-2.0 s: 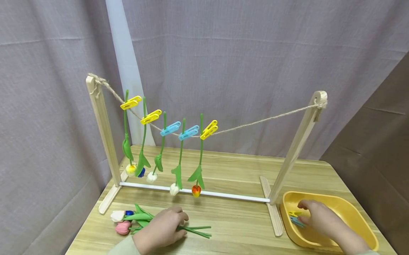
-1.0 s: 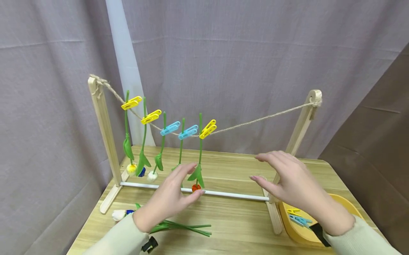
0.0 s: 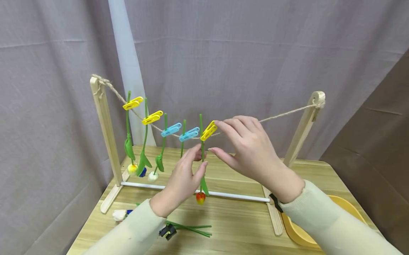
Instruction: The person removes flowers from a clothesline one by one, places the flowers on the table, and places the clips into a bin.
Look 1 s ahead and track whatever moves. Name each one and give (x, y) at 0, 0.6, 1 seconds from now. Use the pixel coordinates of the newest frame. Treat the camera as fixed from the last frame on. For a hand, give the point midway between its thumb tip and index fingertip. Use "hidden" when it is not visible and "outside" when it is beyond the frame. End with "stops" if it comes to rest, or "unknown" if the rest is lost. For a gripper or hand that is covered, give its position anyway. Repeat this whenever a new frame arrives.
orange-red tulip: (203, 166) (201, 156) (202, 157)
yellow clothespin: (209, 130) (210, 138) (211, 142)

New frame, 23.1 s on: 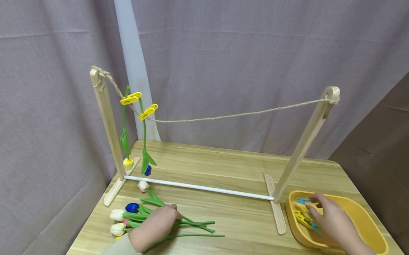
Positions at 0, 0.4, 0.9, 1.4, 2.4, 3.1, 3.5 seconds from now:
white tulip: (148, 215) (149, 214) (149, 214) (138, 213) stops
blue clothespin: (303, 201) (302, 201) (303, 202) (297, 208) hidden hidden hidden
left hand: (182, 222) (185, 219) (185, 219) (195, 209) (190, 193) (158, 142) (157, 132)
right hand: (314, 203) (312, 202) (313, 203) (307, 200) (266, 191) (205, 148) (176, 127)

